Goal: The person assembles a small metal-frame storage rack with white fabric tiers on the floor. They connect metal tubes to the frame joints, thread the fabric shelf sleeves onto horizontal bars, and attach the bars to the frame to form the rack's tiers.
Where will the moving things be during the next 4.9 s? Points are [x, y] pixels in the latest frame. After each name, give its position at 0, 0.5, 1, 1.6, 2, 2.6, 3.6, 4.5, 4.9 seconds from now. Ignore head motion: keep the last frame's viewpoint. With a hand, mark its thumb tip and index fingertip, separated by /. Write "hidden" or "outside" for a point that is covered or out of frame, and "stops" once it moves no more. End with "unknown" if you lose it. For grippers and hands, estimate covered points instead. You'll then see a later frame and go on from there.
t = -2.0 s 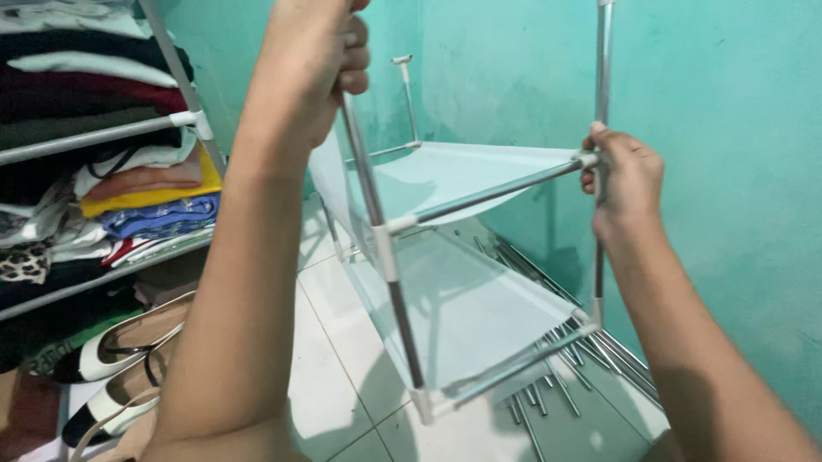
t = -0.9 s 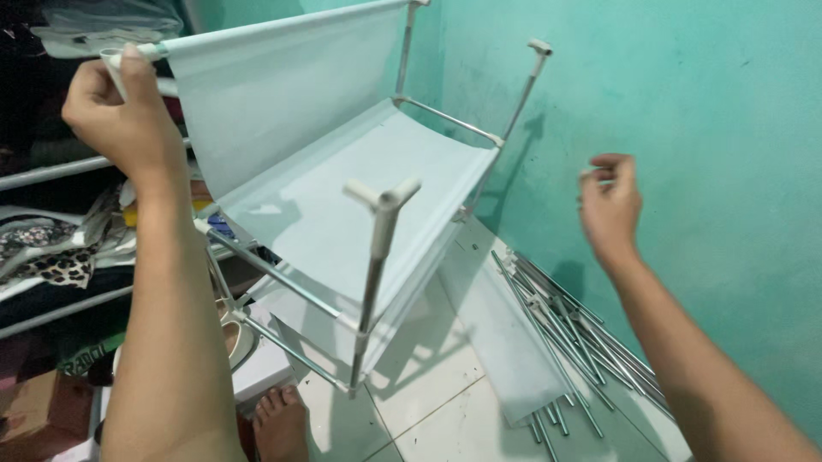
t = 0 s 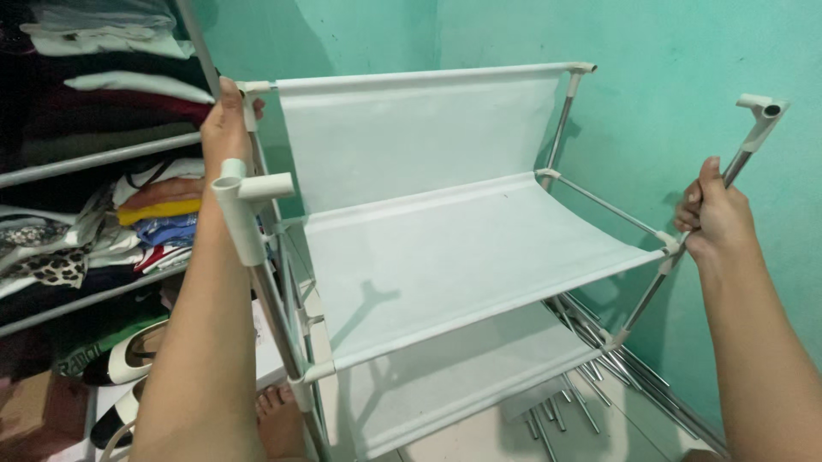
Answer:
metal-frame rack with white fabric tiers: [456, 257] [448, 204] [435, 230] [430, 264] [415, 269] [427, 272] stops
white fabric shelf sheet: [421, 139] [449, 100] [421, 131] [406, 166] [412, 175] stops
left hand: [221, 79]/[254, 94] [165, 82]/[217, 82] [277, 104]/[277, 110] [454, 228]/[457, 215] [469, 236]/[475, 222] [476, 229]/[472, 220] [588, 160]/[588, 168] [656, 166]/[641, 180] [629, 158]/[634, 136]
right hand: [717, 156]/[702, 198] [629, 152]/[623, 188] [604, 178]/[603, 209] [577, 217]/[583, 234] [585, 232]/[592, 251] [661, 215]/[615, 213] [655, 195]/[636, 196] [647, 179]/[633, 177] [623, 192]/[611, 197]

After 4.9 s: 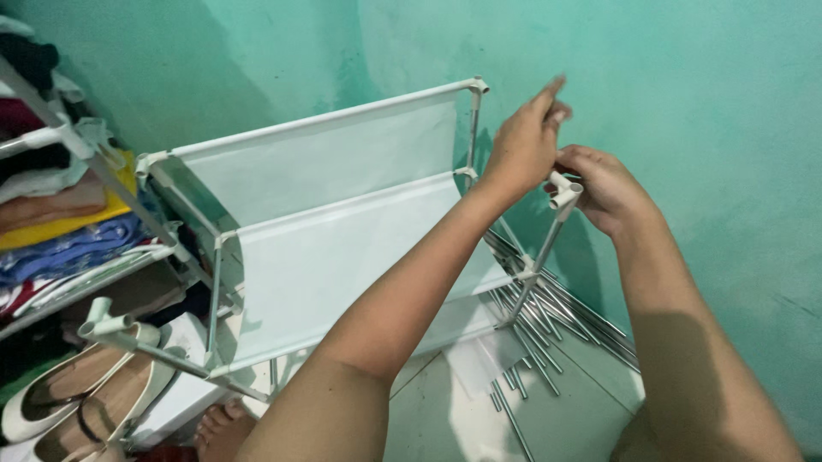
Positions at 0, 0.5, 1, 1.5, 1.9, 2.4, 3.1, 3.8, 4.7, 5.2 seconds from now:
white fabric shelf sheet: [327, 160] [327, 160] [327, 160] [332, 158] [327, 166] [333, 173] [321, 194] [325, 198] [306, 191] [311, 187]
left hand: [563, 115]/[568, 85] [364, 123]/[354, 102] [231, 174]/[191, 179] [258, 180]/[232, 174] [251, 220]/[221, 217] [221, 144]/[227, 155] [148, 235]/[180, 195] [252, 231]/[219, 209] [389, 206]/[380, 189] [428, 220]/[421, 204]
right hand: [563, 154]/[550, 161] [596, 88]/[584, 97] [526, 102]/[516, 118] [478, 120]/[469, 136] [414, 166]/[412, 179] [433, 183]/[431, 195] [426, 195]/[424, 203] [486, 132]/[485, 134] [558, 215]/[556, 216] [513, 331]/[515, 325]

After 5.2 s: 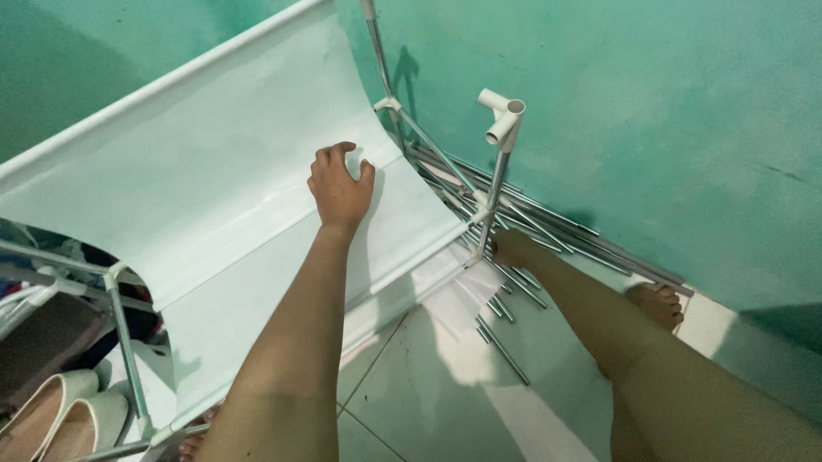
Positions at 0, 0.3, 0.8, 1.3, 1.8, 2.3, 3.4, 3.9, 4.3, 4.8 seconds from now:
white fabric shelf sheet: [212, 160] [230, 154] [218, 160] [213, 167] [235, 174] [200, 181] [123, 200] [100, 208] [91, 207] [88, 212]
long metal tube: hidden hidden [513, 230] [512, 190] [614, 86] outside outside outside outside outside
left hand: [365, 167]/[352, 149] [376, 171]/[364, 153] [373, 180]/[360, 160] [380, 198]/[360, 167] [337, 197]/[343, 176] [311, 147]/[304, 140] [215, 89]/[200, 68] [192, 60]/[192, 43] [183, 50]/[190, 34] [180, 52]/[187, 35]
right hand: [491, 261]/[493, 253] [503, 264]/[501, 258] [520, 259]/[525, 251] [562, 199]/[564, 198] [746, 90]/[753, 82] outside outside outside outside outside

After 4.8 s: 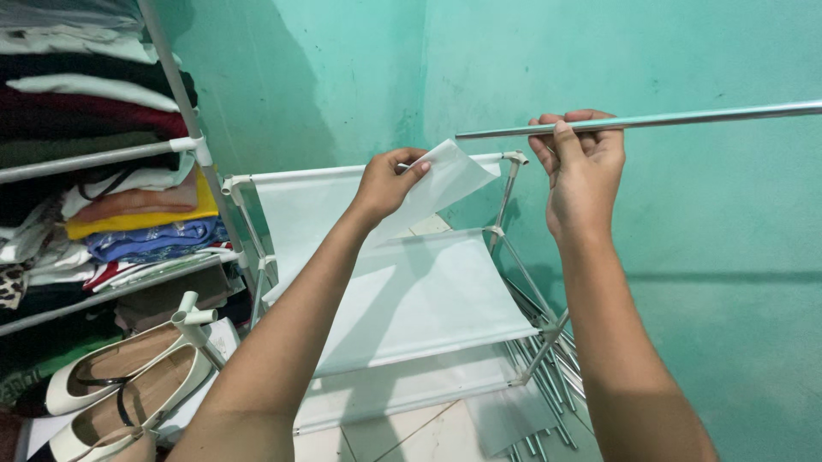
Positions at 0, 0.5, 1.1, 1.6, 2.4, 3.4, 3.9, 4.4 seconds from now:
white fabric shelf sheet: [327, 218] [327, 220] [329, 219] [334, 218] stops
long metal tube: [649, 121] [649, 119] [637, 104] [644, 90] [638, 103] [656, 102] [641, 108] [607, 121]
left hand: [428, 164]/[430, 158] [431, 165]/[431, 158] [453, 187]/[450, 179] [475, 193]/[469, 185] [473, 195]/[469, 186] [489, 183]/[482, 175] [482, 185]/[479, 179] [494, 178]/[487, 170]
right hand: [562, 125]/[574, 116] [560, 124]/[569, 116] [548, 128]/[553, 128] [530, 133]/[534, 141] [641, 95]/[635, 99] [615, 104]/[621, 118] [656, 95]/[638, 94] [617, 104]/[612, 120]

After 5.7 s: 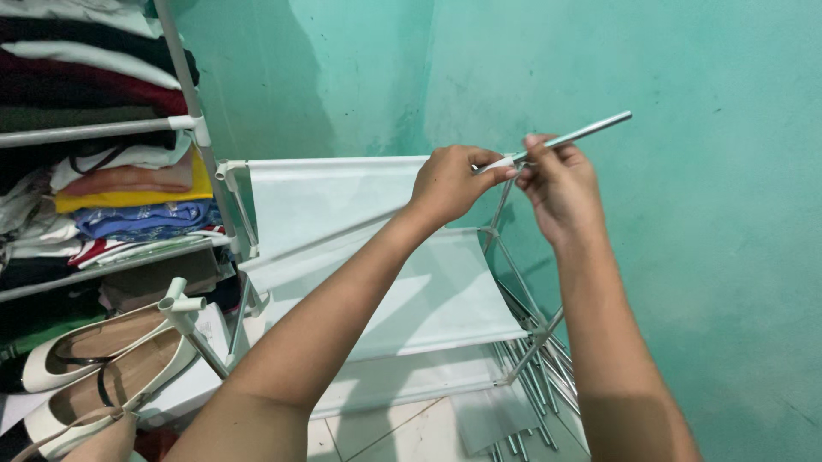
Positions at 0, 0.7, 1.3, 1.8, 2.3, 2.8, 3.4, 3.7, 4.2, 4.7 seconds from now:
white fabric shelf sheet: [340, 209] [344, 208] [343, 215] [343, 211] [351, 213] [360, 198] [401, 193] [400, 197] [385, 193] [381, 201]
long metal tube: [450, 187] [426, 200] [432, 206] [428, 214] [415, 227] [414, 218] [442, 221] [436, 224] [414, 227] [406, 246]
left hand: [514, 174]/[502, 165] [516, 174]/[503, 164] [511, 184]/[501, 176] [496, 193]/[481, 192] [502, 193]/[489, 193] [519, 192]/[512, 177] [364, 248]/[364, 223] [306, 283]/[292, 259] [260, 238]/[254, 230] [247, 267]/[239, 255]
right hand: [534, 138]/[536, 141] [545, 137]/[550, 151] [542, 142]/[531, 144] [539, 148]/[541, 156] [558, 141]/[547, 147] [576, 146]/[566, 151] [580, 166]/[568, 166] [580, 168]/[569, 166] [549, 170]/[553, 163] [296, 267]/[288, 247]

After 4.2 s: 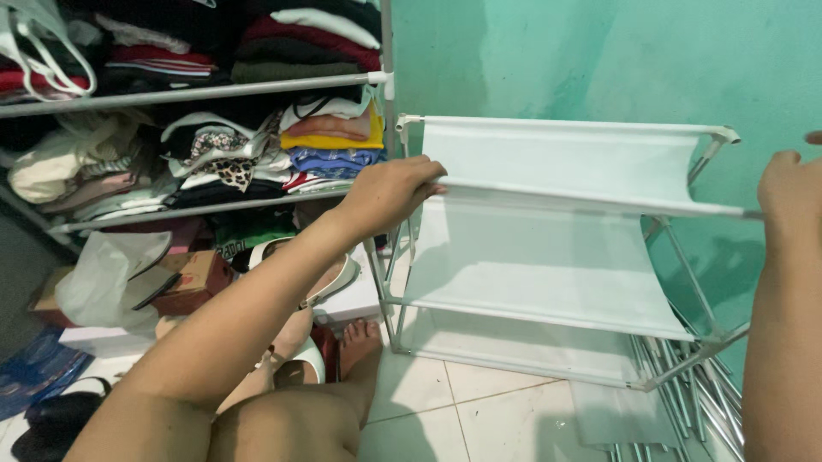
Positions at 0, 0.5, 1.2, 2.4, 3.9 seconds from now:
white fabric shelf sheet: [559, 160] [565, 166] [543, 165] [545, 174] [592, 180]
long metal tube: [584, 200] [584, 216] [555, 212] [559, 236] [577, 240]
left hand: [441, 189]/[436, 181] [429, 212]/[422, 201] [372, 197]/[368, 219] [356, 194]/[371, 224] [616, 136]/[627, 90]
right hand: [783, 153]/[790, 144] [470, 219]/[463, 200] [474, 226]/[459, 210] [463, 235]/[439, 220] [513, 240]/[512, 211]

